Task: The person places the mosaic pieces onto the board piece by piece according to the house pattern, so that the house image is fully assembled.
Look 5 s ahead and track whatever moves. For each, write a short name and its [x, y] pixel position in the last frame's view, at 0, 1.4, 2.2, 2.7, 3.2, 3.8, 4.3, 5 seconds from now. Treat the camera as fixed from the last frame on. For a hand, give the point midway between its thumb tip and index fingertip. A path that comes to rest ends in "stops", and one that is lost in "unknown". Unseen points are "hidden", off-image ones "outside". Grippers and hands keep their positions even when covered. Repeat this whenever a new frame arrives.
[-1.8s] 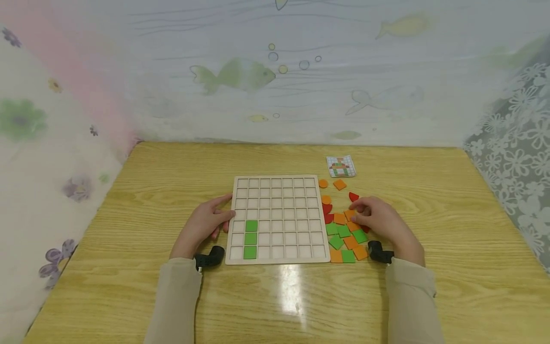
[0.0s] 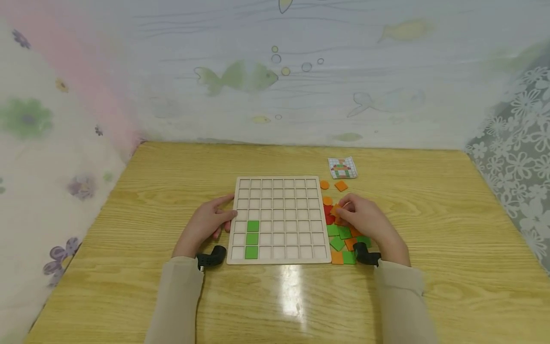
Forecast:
orange square tile: [336, 211] [287, 230] [274, 241] [269, 245] [266, 250] stops
right hand: [333, 210] [285, 230] [272, 240] [266, 241] [263, 247] [262, 250] [264, 245] [287, 228]

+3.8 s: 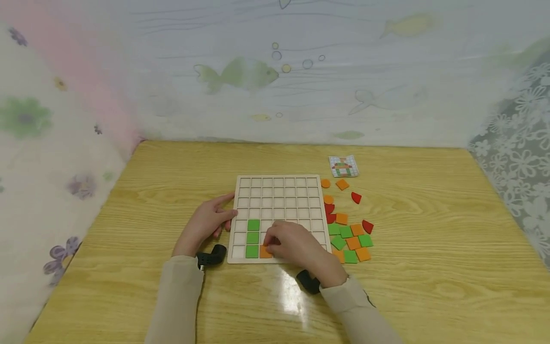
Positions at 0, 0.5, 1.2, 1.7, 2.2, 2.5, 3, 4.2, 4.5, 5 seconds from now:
right hand: [263, 249] [264, 245] [287, 227] [309, 218] [322, 215] [329, 215] [337, 217] [338, 213] [338, 210] [340, 206]

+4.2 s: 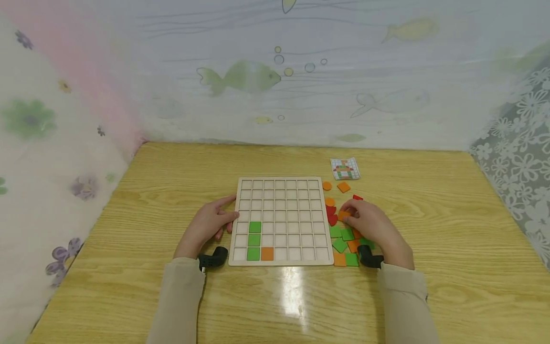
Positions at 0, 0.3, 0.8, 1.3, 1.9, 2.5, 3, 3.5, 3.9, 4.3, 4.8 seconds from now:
orange square tile: [343, 216] [343, 214] [344, 211] [338, 212] [324, 216] [315, 222] [308, 228] [293, 237] [282, 246] [281, 251] [280, 253]
right hand: [340, 216] [339, 212] [342, 208] [331, 211] [318, 215] [313, 220] [304, 224] [289, 234] [278, 242] [276, 247] [278, 248]

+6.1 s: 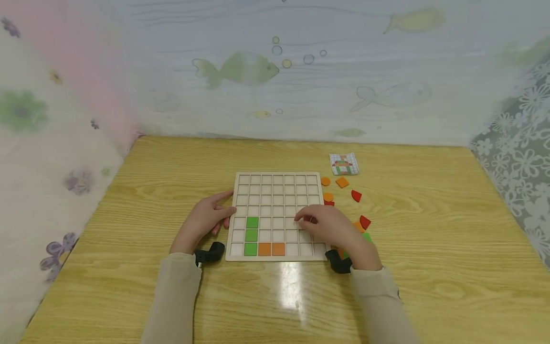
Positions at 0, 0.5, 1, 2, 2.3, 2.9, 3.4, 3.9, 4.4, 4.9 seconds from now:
green square tile: [345, 229] [345, 229] [345, 229] [345, 229] [345, 229] [348, 229] [349, 222] [343, 218] [328, 218] [320, 224]
right hand: [295, 223] [311, 216] [327, 213] [335, 224] [341, 230] [344, 229] [343, 223] [338, 218] [322, 216] [313, 225]

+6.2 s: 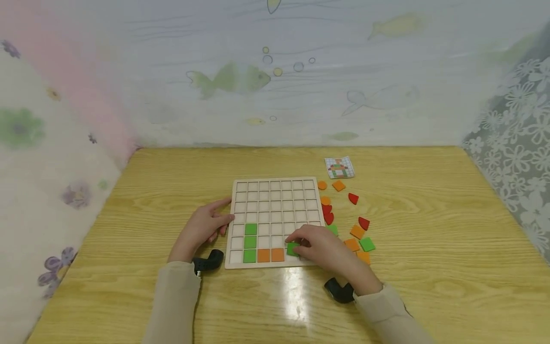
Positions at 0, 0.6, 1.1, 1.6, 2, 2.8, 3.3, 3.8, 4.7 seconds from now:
right hand: [287, 246] [287, 251] [288, 252] [289, 253] [287, 253] [325, 230] [333, 228] [328, 233] [322, 229]

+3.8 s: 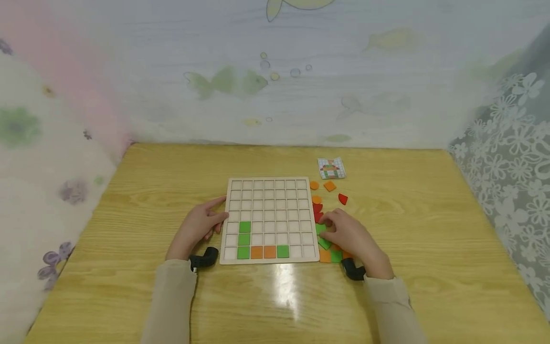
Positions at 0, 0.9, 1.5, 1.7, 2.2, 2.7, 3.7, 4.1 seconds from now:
green square tile: [321, 229] [322, 226] [321, 213] [317, 213] [305, 221] [298, 226] [284, 233] [283, 239]
right hand: [318, 232] [313, 228] [312, 213] [309, 211] [300, 217] [293, 222] [281, 231] [279, 235]

